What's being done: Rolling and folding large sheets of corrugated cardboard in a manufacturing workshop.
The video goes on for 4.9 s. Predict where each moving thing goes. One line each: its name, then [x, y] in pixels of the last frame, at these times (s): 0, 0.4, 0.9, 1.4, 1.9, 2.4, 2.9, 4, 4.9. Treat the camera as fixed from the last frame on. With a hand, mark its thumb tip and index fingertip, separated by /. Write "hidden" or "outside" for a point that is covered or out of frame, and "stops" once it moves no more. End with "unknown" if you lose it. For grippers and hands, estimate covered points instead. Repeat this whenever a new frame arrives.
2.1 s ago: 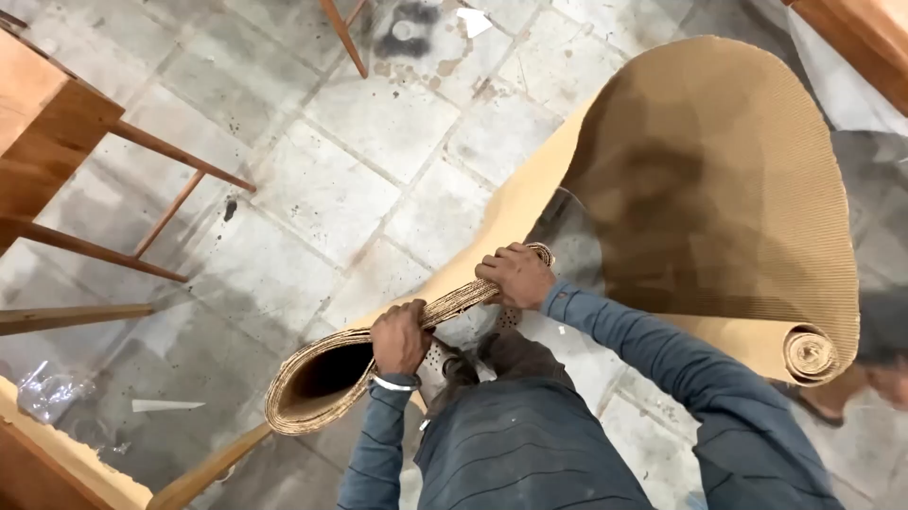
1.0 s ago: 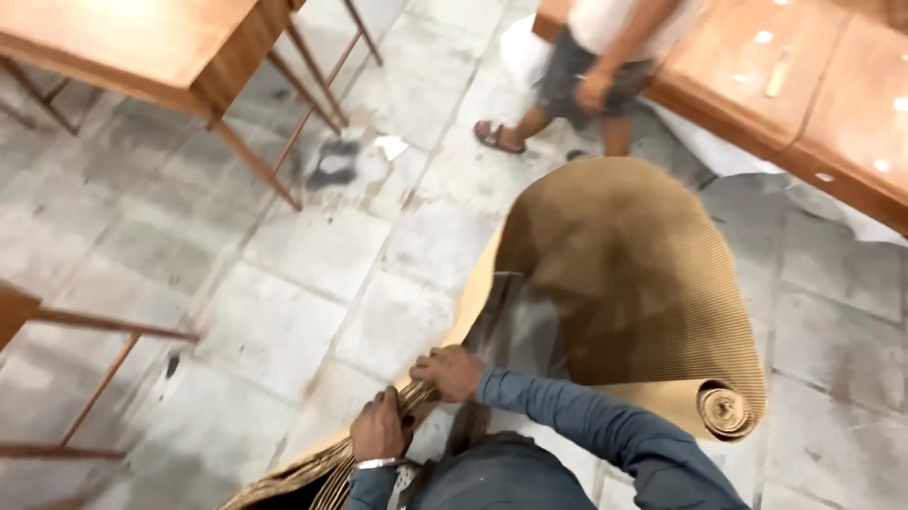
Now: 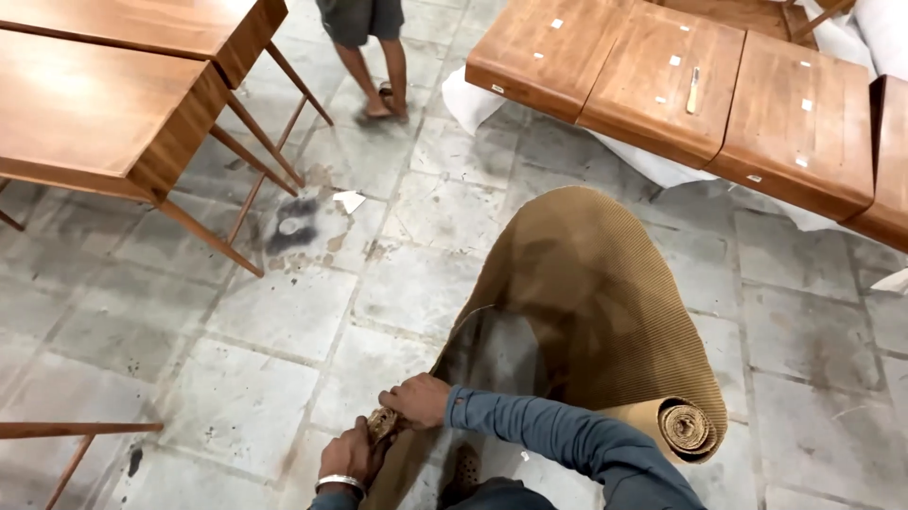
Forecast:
brown corrugated cardboard sheet: [390, 446] [387, 444] [360, 460] [372, 477] [361, 481] [349, 483] [346, 487] [343, 445] [351, 456]
left hand: [393, 437]/[365, 432] [377, 415]/[349, 425] [347, 401]/[323, 421] [342, 380]/[306, 393] [292, 402]/[251, 410] [244, 409]/[200, 436] [249, 398]/[191, 432] [288, 353]/[253, 387] [342, 456]/[333, 429]
right hand: [401, 424]/[388, 398] [395, 391]/[386, 380] [390, 366]/[386, 363] [392, 372]/[386, 368] [392, 303]/[390, 301] [381, 414]/[383, 411] [371, 461]/[371, 459] [331, 466]/[358, 439] [367, 487]/[387, 458]

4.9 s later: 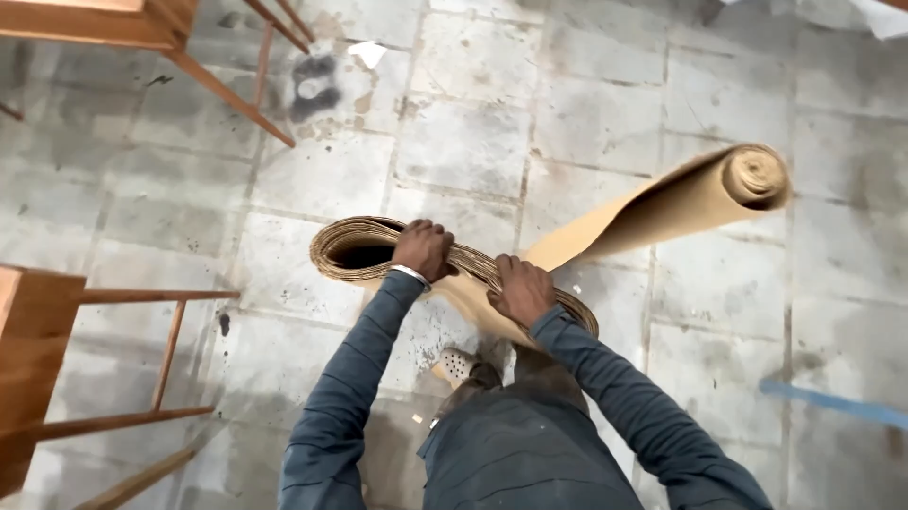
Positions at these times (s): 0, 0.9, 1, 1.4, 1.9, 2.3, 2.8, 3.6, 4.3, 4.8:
brown corrugated cardboard sheet: [468, 272] [462, 264] [468, 263] [444, 266] [446, 262] [435, 260] [449, 273] [526, 261] [540, 264] [557, 239]
left hand: [459, 274]/[445, 252] [442, 282]/[424, 265] [476, 280]/[460, 255] [500, 266]/[487, 247] [531, 258]/[511, 233] [531, 226]/[504, 218] [527, 194]/[503, 199] [498, 197]/[498, 186] [490, 203]/[483, 189] [470, 201]/[454, 189]
right hand: [490, 294]/[504, 268] [513, 273]/[509, 242] [511, 272]/[505, 243] [522, 268]/[517, 234] [536, 251]/[527, 219] [549, 215]/[555, 198] [529, 193]/[536, 196] [503, 184]/[515, 160] [511, 209]/[508, 183] [535, 213]/[543, 185]

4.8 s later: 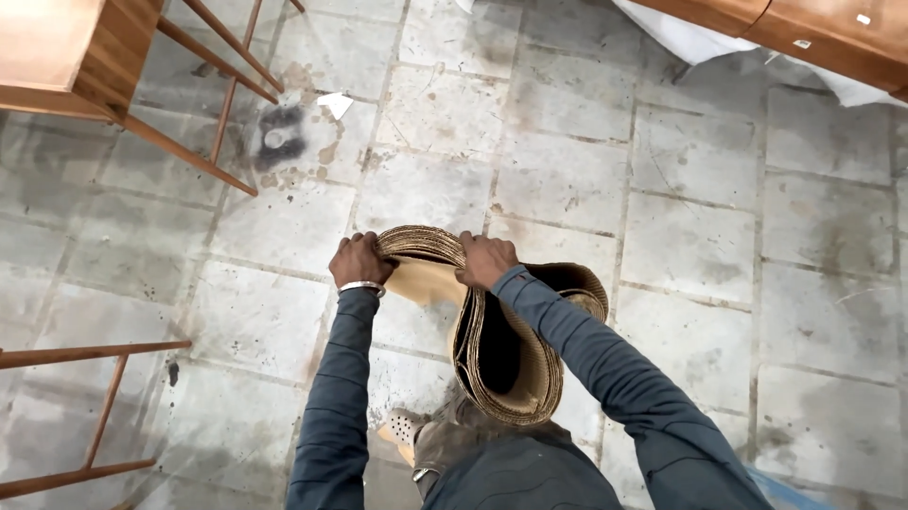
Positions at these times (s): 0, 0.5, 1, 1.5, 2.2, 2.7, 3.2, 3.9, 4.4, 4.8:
brown corrugated cardboard sheet: [482, 305] [469, 311] [483, 294] [484, 296] [495, 296] [492, 297] [491, 294] [490, 288] [491, 303] [490, 303]
left hand: [396, 261]/[379, 249] [396, 267]/[378, 255] [405, 262]/[388, 251] [408, 263]/[393, 247] [411, 262]/[392, 248] [411, 262]/[393, 246] [394, 246]/[390, 231] [401, 258]/[391, 247] [408, 260]/[396, 245] [409, 259]/[398, 244]
right hand: [461, 277]/[472, 247] [431, 287]/[437, 220] [581, 297]/[612, 267] [640, 310]/[624, 295] [711, 346]/[705, 320] [657, 342]/[664, 298] [395, 263]/[382, 221] [423, 267]/[425, 239] [466, 285]/[479, 258] [474, 298]/[493, 269]

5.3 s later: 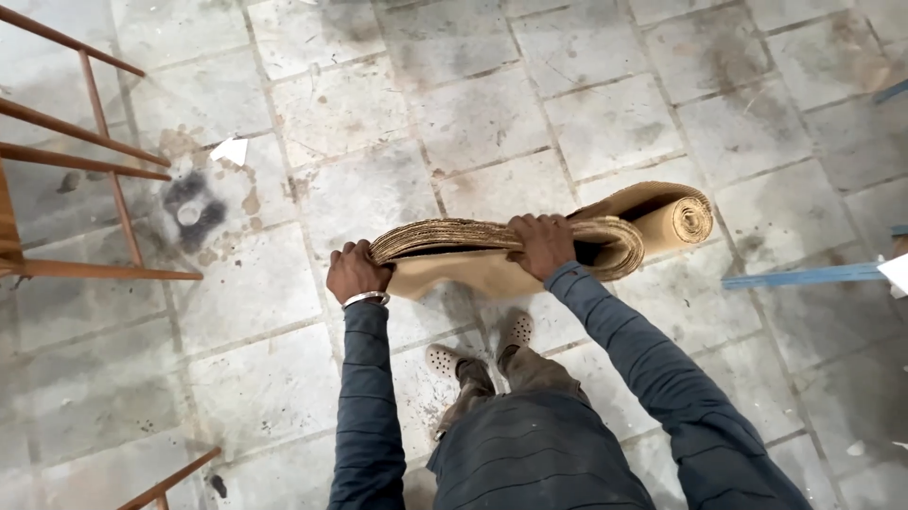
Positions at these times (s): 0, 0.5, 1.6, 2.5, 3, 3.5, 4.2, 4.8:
brown corrugated cardboard sheet: [490, 248] [489, 229] [516, 219] [504, 221] [487, 226] [484, 226] [474, 223] [464, 217]
left hand: [391, 264]/[372, 255] [397, 266]/[378, 257] [396, 266]/[376, 252] [576, 241]/[559, 164] [576, 203]/[563, 191] [577, 202]/[562, 187] [573, 209]/[562, 194] [577, 202]/[560, 188]
right hand: [511, 258]/[516, 226] [547, 235]/[553, 198] [586, 211]/[586, 178] [593, 212]/[584, 183] [627, 204]/[644, 149] [635, 264]/[661, 222] [523, 285]/[541, 258] [492, 279]/[516, 240]

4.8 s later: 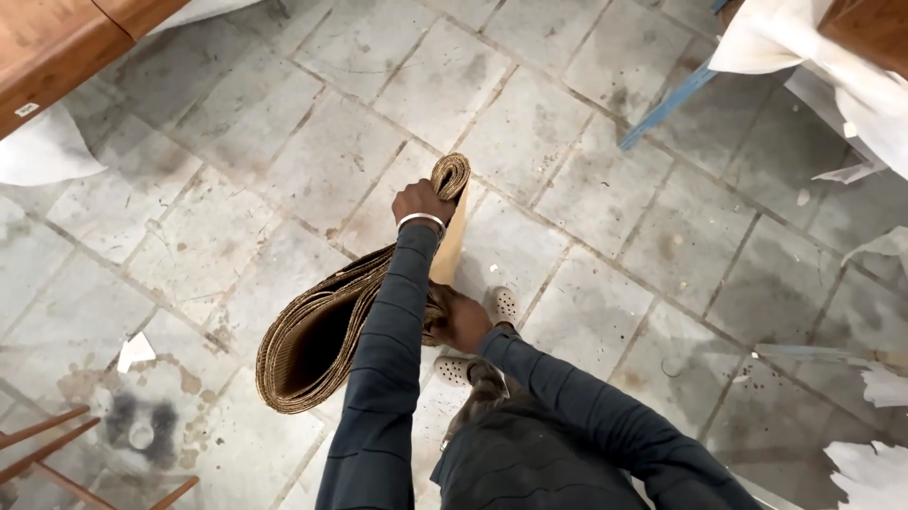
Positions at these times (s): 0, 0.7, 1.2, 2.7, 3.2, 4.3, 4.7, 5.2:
brown corrugated cardboard sheet: [369, 290] [365, 278] [367, 289] [396, 268] [397, 272] [457, 232] [497, 208] [512, 200]
left hand: [454, 200]/[431, 197] [469, 190]/[431, 199] [464, 197]/[438, 204] [423, 253]/[407, 244] [433, 253]/[417, 240] [422, 262]/[408, 243] [432, 257]/[420, 239] [439, 255]/[427, 236]
right hand: [434, 325]/[427, 276] [422, 312]/[423, 291] [397, 305]/[401, 303] [488, 190]/[480, 169] [495, 218]/[441, 162] [496, 214]/[480, 187] [536, 200]/[520, 169] [495, 223]/[473, 190]

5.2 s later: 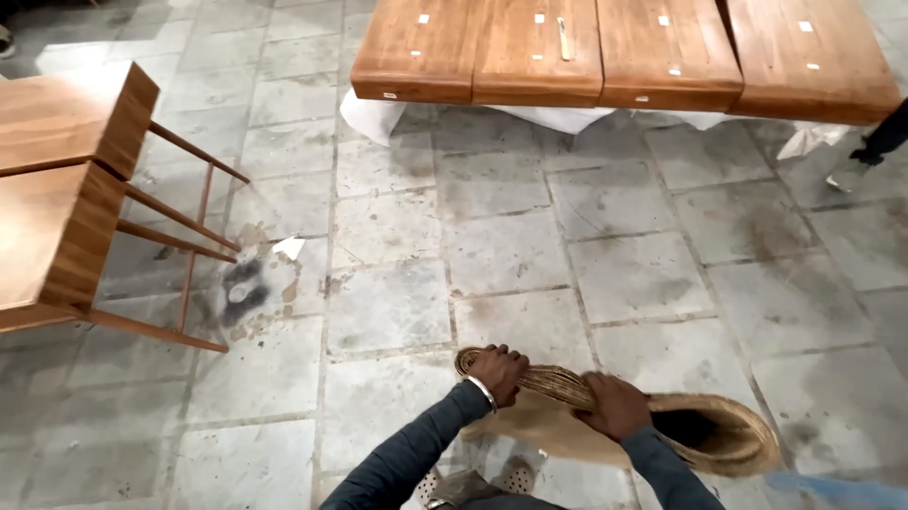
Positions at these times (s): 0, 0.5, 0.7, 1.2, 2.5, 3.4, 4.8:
brown corrugated cardboard sheet: [603, 414] [583, 390] [599, 405] [615, 422] [609, 419] [621, 435] [640, 419]
left hand: [511, 390]/[516, 368] [506, 381]/[514, 362] [504, 382]/[514, 360] [496, 390]/[524, 368] [436, 370]/[435, 333] [526, 311]/[517, 299] [387, 24]/[358, 15]
right hand: [573, 414]/[581, 374] [522, 390]/[525, 356] [531, 401]/[534, 367] [552, 417]/[560, 384] [560, 418]/[567, 386] [563, 445]/[561, 410] [566, 422]/[573, 387]

